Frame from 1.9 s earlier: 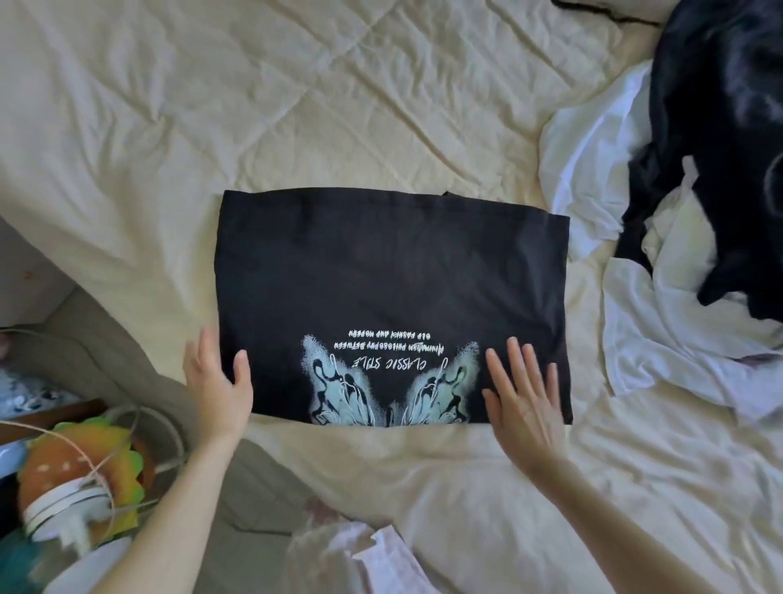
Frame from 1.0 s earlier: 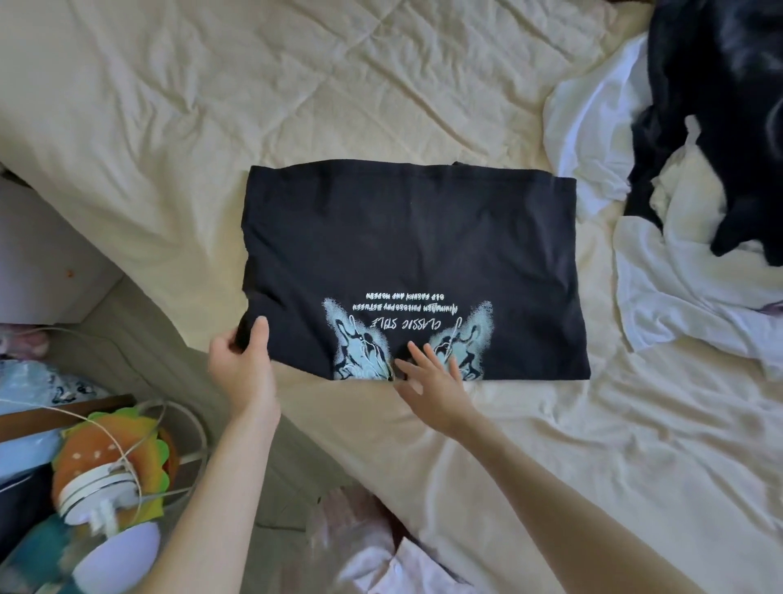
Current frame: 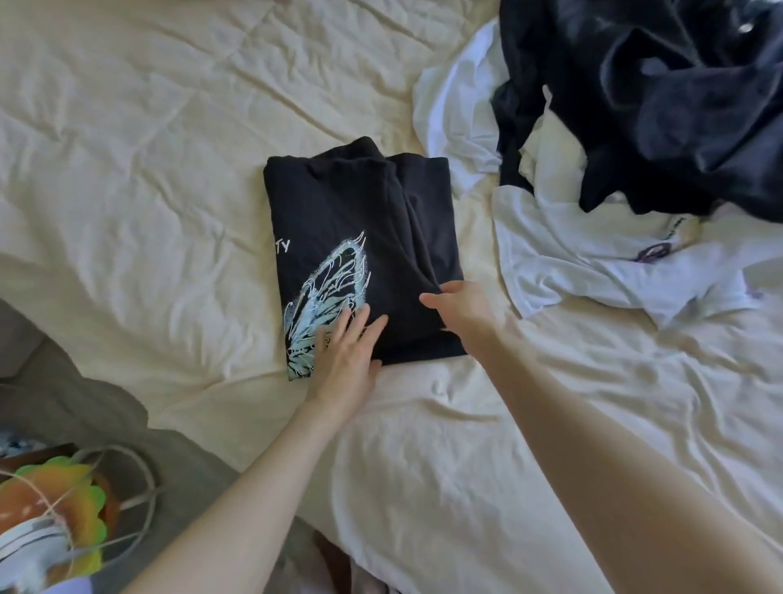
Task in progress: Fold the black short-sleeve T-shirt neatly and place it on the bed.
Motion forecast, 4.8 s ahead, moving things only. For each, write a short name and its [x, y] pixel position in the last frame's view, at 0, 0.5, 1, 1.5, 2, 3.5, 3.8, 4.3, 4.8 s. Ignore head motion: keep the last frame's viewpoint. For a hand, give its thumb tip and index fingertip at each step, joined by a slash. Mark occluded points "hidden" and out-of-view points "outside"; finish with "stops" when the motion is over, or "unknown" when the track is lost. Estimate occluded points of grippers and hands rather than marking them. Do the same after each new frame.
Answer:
black butterfly-print T-shirt: [365, 260] [381, 261] [385, 256] [380, 259] [381, 292] [391, 329] stops
left hand: [375, 350]/[381, 306] [336, 375]/[377, 325] [349, 373]/[371, 330] [329, 366]/[313, 333] [315, 394]/[313, 398] [350, 314]/[352, 284] [383, 333]/[379, 293] [306, 317]/[302, 310] [321, 321]/[323, 318]
right hand: [422, 295]/[428, 303] [470, 324]/[475, 342] [426, 192]/[419, 181] [463, 324]/[455, 328] [469, 369]/[470, 368] [431, 312]/[435, 287] [418, 319]/[425, 281] [468, 307]/[470, 316] [464, 314]/[461, 311]

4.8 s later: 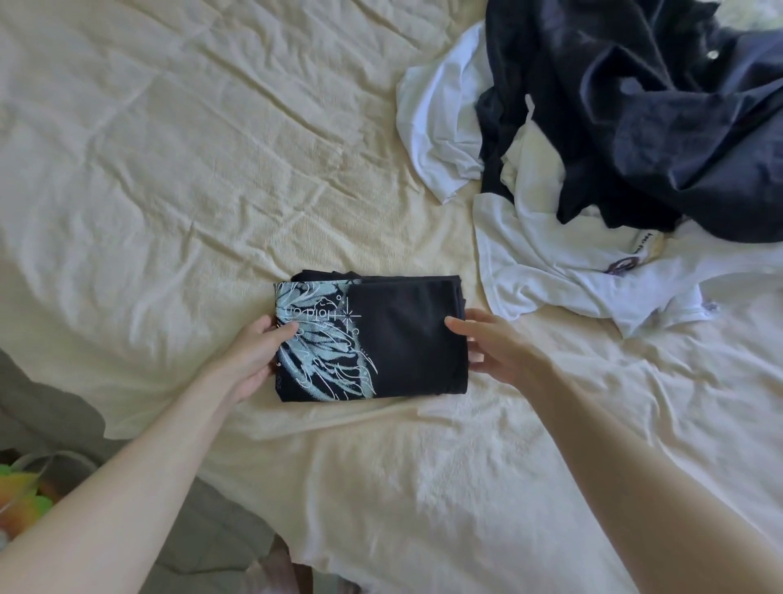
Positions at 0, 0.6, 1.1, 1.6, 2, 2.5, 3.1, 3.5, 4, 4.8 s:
black butterfly-print T-shirt: [371, 337] [388, 408] [461, 566] outside outside outside outside outside outside outside
left hand: [298, 326]/[300, 323] [283, 407]/[281, 405] outside/[352, 588] outside outside outside outside outside outside outside
right hand: [444, 322]/[442, 318] [507, 446]/[498, 411] outside outside unknown

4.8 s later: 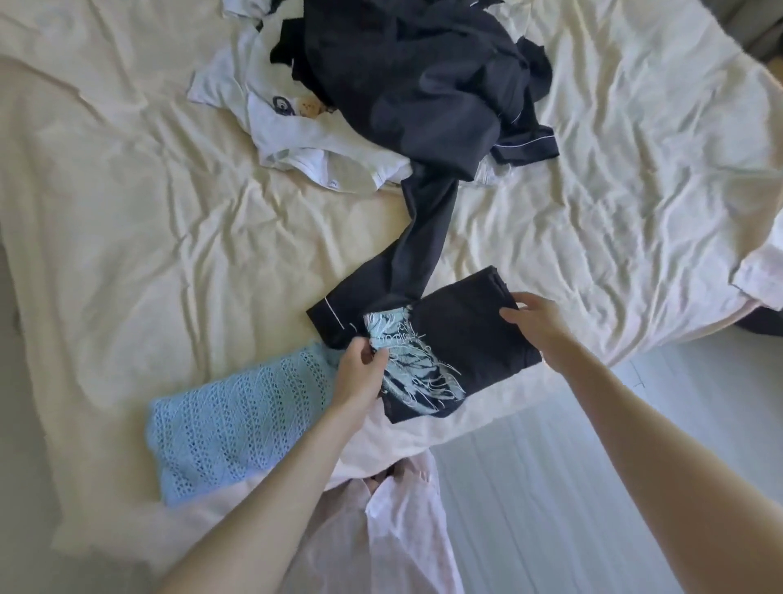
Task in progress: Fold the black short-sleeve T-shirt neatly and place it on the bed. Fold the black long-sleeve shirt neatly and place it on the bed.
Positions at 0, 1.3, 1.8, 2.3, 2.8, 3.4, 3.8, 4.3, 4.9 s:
black butterfly-print T-shirt: [453, 343] [451, 323] stops
black long-sleeve shirt with white piping: [422, 86] [422, 86] [422, 86] [422, 86] [422, 86] [422, 86] [422, 86] [422, 86] [422, 67]
left hand: [383, 347]/[381, 351] outside outside outside outside outside outside outside outside
right hand: [502, 314]/[500, 298] outside outside outside outside outside outside outside [276, 33]/[295, 28]

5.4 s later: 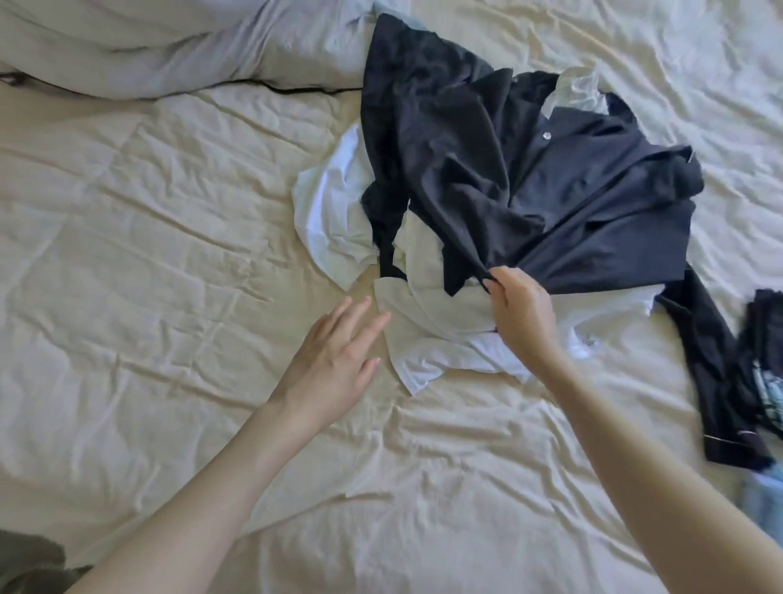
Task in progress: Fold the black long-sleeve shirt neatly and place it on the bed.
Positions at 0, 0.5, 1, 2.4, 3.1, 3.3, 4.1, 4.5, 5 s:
black long-sleeve shirt with white piping: [557, 196] [486, 381] outside hidden hidden hidden hidden outside outside
left hand: [379, 350]/[389, 301] [332, 485]/[348, 472] outside unknown
right hand: [497, 280]/[493, 294] [417, 503]/[402, 504] outside unknown

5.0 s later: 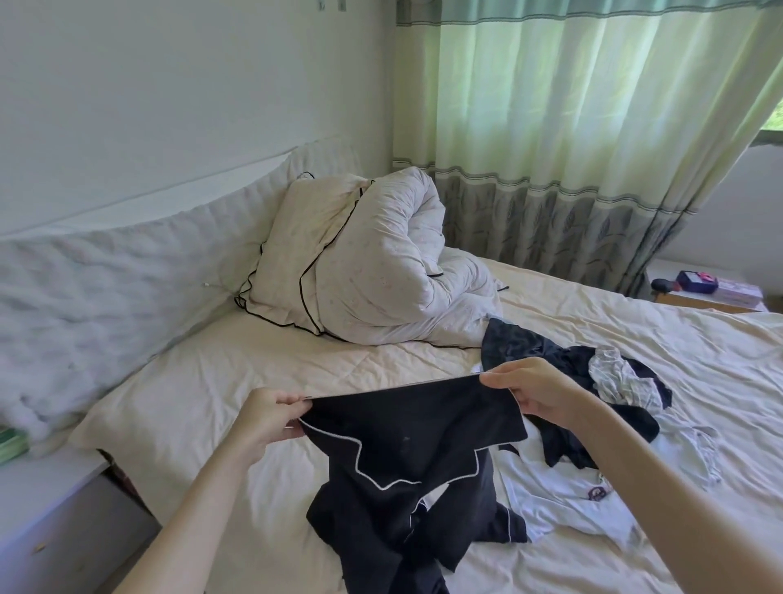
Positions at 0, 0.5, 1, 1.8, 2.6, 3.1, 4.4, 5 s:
black long-sleeve shirt with white piping: [410, 484] [399, 474] [392, 474] [405, 437] [416, 328] [400, 267] [416, 286] [428, 389]
left hand: [306, 405]/[311, 407] [299, 389]/[312, 391] [288, 387]/[296, 392] [312, 352]/[296, 350] [280, 167]/[289, 159] [247, 64]/[252, 61] [273, 67]/[283, 98] [277, 190]/[282, 221]
right hand: [477, 382]/[476, 385] [475, 367]/[474, 369] [462, 405]/[458, 385] [453, 303]/[448, 299] [494, 158]/[490, 149] [520, 87]/[529, 73] [530, 76]/[519, 93] [504, 173]/[511, 192]

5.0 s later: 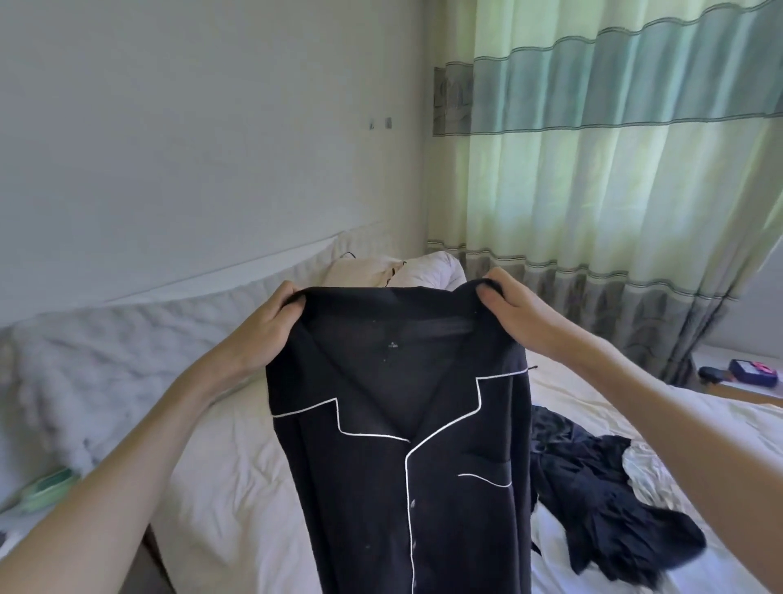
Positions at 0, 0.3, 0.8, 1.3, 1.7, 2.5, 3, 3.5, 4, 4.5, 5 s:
black long-sleeve shirt with white piping: [406, 459] [382, 527] outside [350, 579] [368, 501] [371, 547] [374, 556] [378, 551] [376, 559] [374, 567] [380, 570]
left hand: [302, 293]/[304, 315] [281, 341]/[285, 362] [131, 372]/[120, 412] [271, 370]/[270, 364] [332, 397]/[327, 396] [420, 567]/[420, 540] [441, 559]/[442, 532] [436, 564]/[442, 538] outside outside outside
right hand: [477, 282]/[481, 298] [495, 325]/[501, 347] [500, 388]/[519, 402] [434, 371]/[440, 370] [407, 401]/[416, 401] [464, 557]/[480, 554] [522, 484]/[523, 485] [517, 484]/[523, 478] outside outside outside

